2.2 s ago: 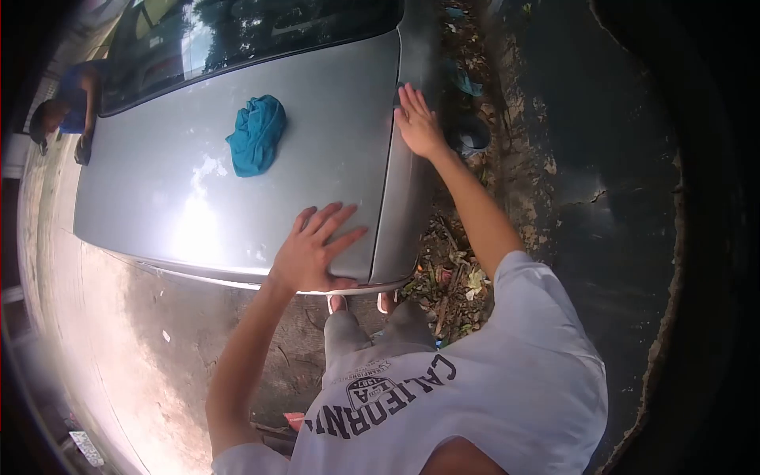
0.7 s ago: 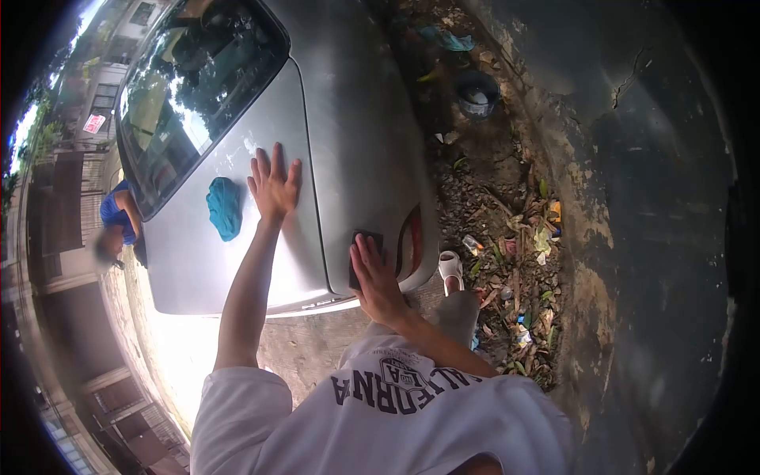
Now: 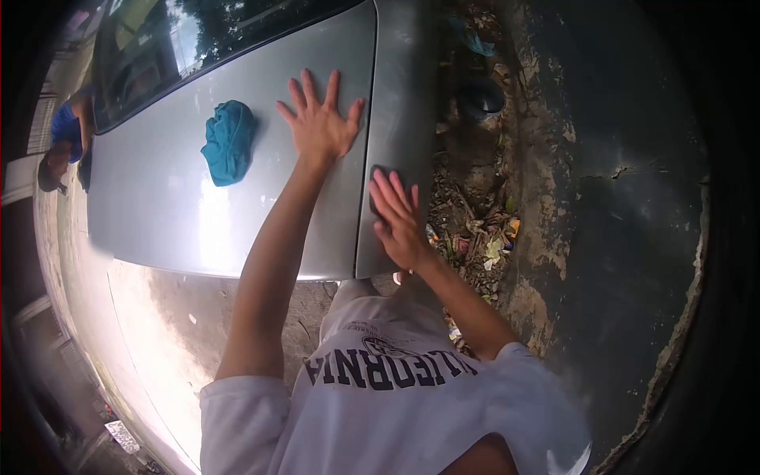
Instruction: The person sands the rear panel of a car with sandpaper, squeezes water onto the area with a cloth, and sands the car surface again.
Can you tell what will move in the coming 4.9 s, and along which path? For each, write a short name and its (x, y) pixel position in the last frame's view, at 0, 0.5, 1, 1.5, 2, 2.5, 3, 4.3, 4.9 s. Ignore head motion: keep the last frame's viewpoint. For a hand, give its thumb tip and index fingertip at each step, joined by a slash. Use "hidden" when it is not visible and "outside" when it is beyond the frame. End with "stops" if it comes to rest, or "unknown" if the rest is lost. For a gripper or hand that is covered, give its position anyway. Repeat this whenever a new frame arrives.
teal cloth: (228, 142) (228, 142) (228, 142) (228, 142) (228, 142) (238, 129) (365, 233) (335, 289) (230, 248)
dark gray sandpaper: (384, 194) (370, 244) (393, 236) (403, 271) hidden hidden hidden hidden hidden
left hand: (359, 102)/(334, 71) (360, 101)/(333, 69) (358, 102)/(332, 72) (360, 94)/(334, 65) (410, 184)/(405, 146) (264, 128)/(232, 93) (397, 236)/(396, 221) (363, 275)/(360, 273) (271, 222)/(241, 208)
right hand: (370, 216)/(370, 179) (356, 261)/(365, 222) (374, 252)/(385, 213) (399, 289)/(400, 261) (510, 280)/(508, 281) (474, 339)/(467, 347) (466, 333)/(464, 335) (526, 298)/(524, 301) (511, 284)/(509, 286)

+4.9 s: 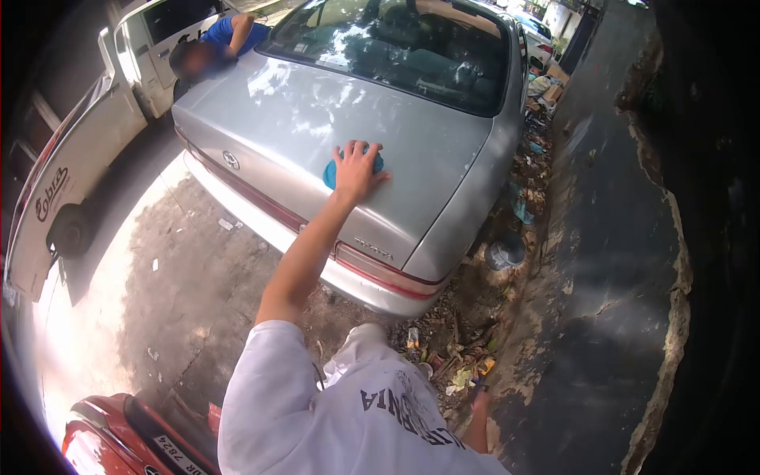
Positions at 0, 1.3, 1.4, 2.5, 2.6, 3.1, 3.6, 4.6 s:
teal cloth: (347, 170) (339, 150) stops
dark gray sandpaper: hidden (509, 226) (502, 202) hidden hidden (471, 199) (468, 194) (490, 157)
left hand: (388, 176)/(385, 151) (410, 130)/(402, 114) stops
right hand: (484, 384)/(479, 389) (511, 228)/(518, 223) (487, 210)/(503, 199) (491, 137)/(495, 134) (496, 139)/(498, 138) (461, 197)/(474, 183) (460, 188)/(472, 175) (482, 154)/(492, 150)

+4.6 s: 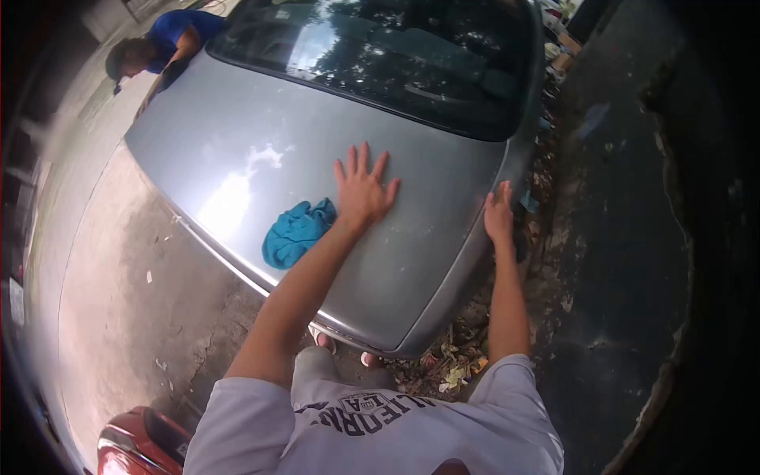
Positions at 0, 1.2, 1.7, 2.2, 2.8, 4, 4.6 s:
dark gray sandpaper: (499, 197) (480, 229) (459, 270) (433, 315) hidden hidden hidden
left hand: (395, 180)/(384, 152) (393, 180)/(384, 152) (394, 181)/(384, 152) (395, 180)/(384, 151) (425, 359)/(439, 332) (445, 324)/(461, 296) (429, 302)/(436, 269)
right hand: (489, 196)/(502, 185) (464, 235)/(485, 215) (499, 167)/(510, 161) (413, 324)/(439, 300) (416, 394)/(408, 398) (432, 417)/(435, 416) (436, 382)/(442, 377)

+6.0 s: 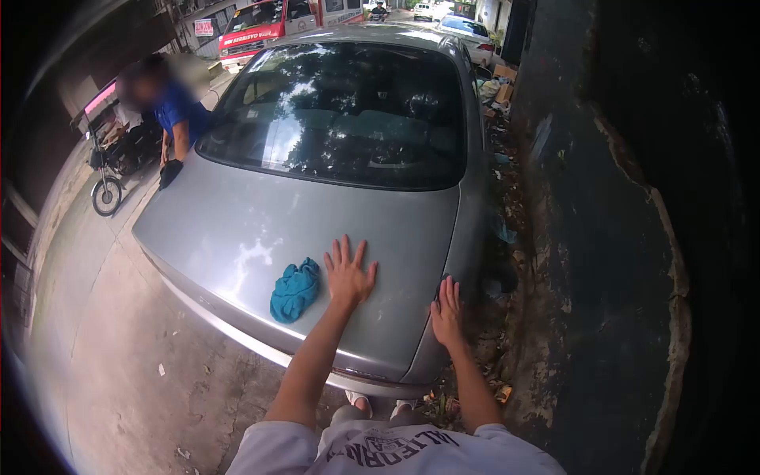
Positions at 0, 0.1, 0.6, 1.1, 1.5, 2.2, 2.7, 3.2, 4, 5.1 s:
teal cloth: (294, 291) (294, 291) (294, 291) (401, 329) (428, 280) (281, 280) stops
dark gray sandpaper: (444, 296) (434, 328) hidden hidden hidden (431, 332) (444, 290) (448, 272) (443, 299) (457, 258)
left hand: (374, 263)/(361, 240) (374, 264)/(362, 241) (354, 305)/(353, 279) (415, 335)/(411, 314) (445, 295)/(444, 277) (405, 297)/(396, 272) unknown
right hand: (431, 303)/(445, 279) (419, 340)/(435, 314) (478, 373)/(478, 377) (454, 413)/(452, 415) (458, 411)/(454, 414) (419, 346)/(433, 320) (432, 304)/(444, 281) (437, 287)/(445, 266) (435, 309)/(441, 286) (443, 273)/(453, 255)

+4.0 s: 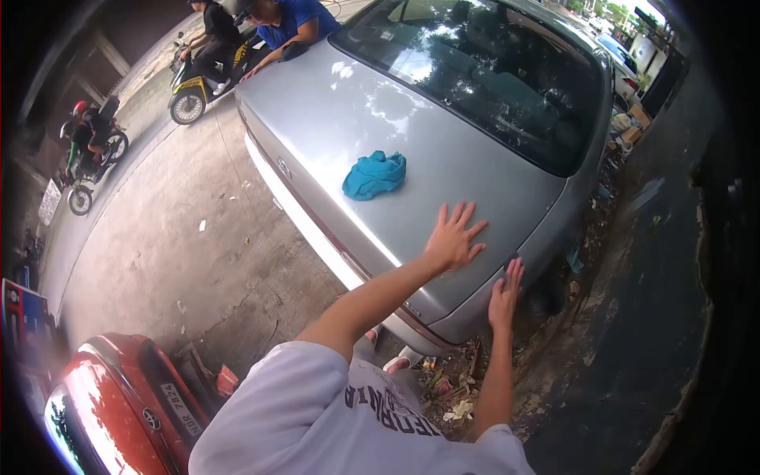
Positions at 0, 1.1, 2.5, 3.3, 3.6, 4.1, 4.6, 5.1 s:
dark gray sandpaper: (509, 272) (538, 244) (494, 313) (555, 223) (560, 214) (568, 201) (574, 190) (574, 200)
left hand: (484, 248)/(485, 222) (482, 246)/(486, 222) (515, 292)/(527, 280) (509, 202)/(511, 180) stops
right hand: (498, 276)/(513, 259) (520, 249)/(536, 238) (477, 311)/(504, 303) (546, 221)/(557, 215) unknown

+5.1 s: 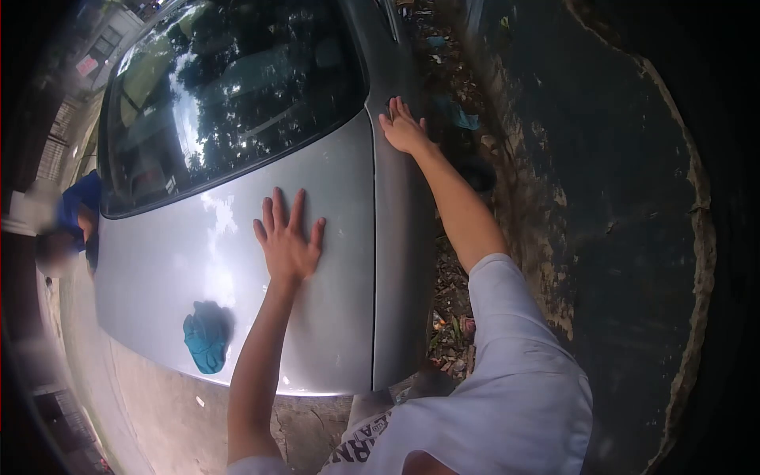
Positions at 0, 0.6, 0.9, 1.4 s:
dark gray sandpaper: (395, 112) (384, 187) (383, 233) (386, 332)
right hand: (379, 125)/(392, 106) (364, 218)/(374, 182) (376, 258)/(377, 219) (379, 349)/(377, 311)

